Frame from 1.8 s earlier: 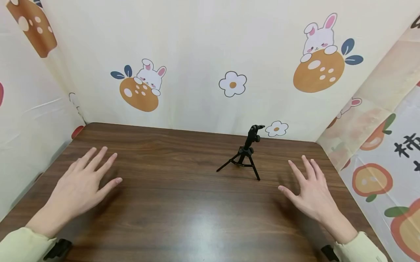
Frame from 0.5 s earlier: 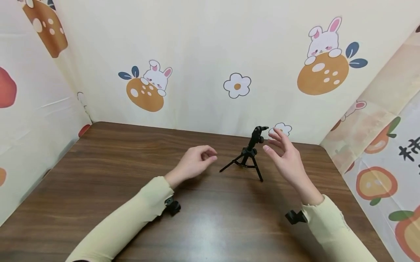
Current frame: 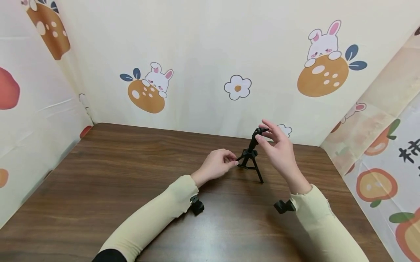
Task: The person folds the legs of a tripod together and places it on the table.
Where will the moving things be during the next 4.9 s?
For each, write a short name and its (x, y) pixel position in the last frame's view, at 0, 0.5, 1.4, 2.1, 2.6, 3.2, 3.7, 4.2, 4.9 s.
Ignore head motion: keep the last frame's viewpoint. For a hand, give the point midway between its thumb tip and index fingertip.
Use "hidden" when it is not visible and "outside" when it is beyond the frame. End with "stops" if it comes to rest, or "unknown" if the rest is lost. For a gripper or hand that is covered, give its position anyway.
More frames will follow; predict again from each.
right hand: (260, 129) (256, 130) (253, 133) (252, 134) (260, 133) (260, 149) (250, 165) (247, 175) (247, 176)

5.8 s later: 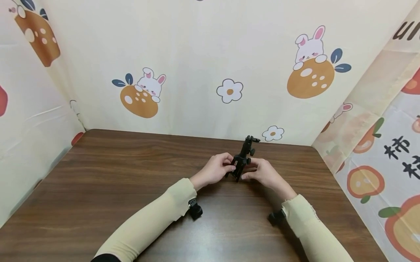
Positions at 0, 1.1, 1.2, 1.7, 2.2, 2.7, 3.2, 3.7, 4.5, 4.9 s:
right hand: (240, 171) (238, 178) (238, 179) (239, 178) (240, 169) (236, 172) (239, 174) (242, 177) (240, 180) (237, 181)

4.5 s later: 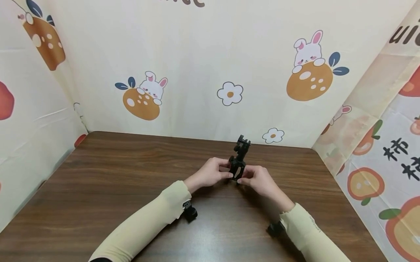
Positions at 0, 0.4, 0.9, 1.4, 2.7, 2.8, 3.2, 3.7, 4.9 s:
black mini tripod: (238, 162) (238, 161) (238, 162) (240, 163) (240, 163) (240, 163) (239, 164) (230, 170) (213, 177)
left hand: (235, 172) (234, 172) (234, 174) (235, 176) (232, 180) (232, 179) (228, 179) (213, 180) (193, 174)
right hand: (240, 181) (237, 183) (237, 176) (237, 173) (250, 153) (251, 154) (255, 151) (254, 158) (236, 178)

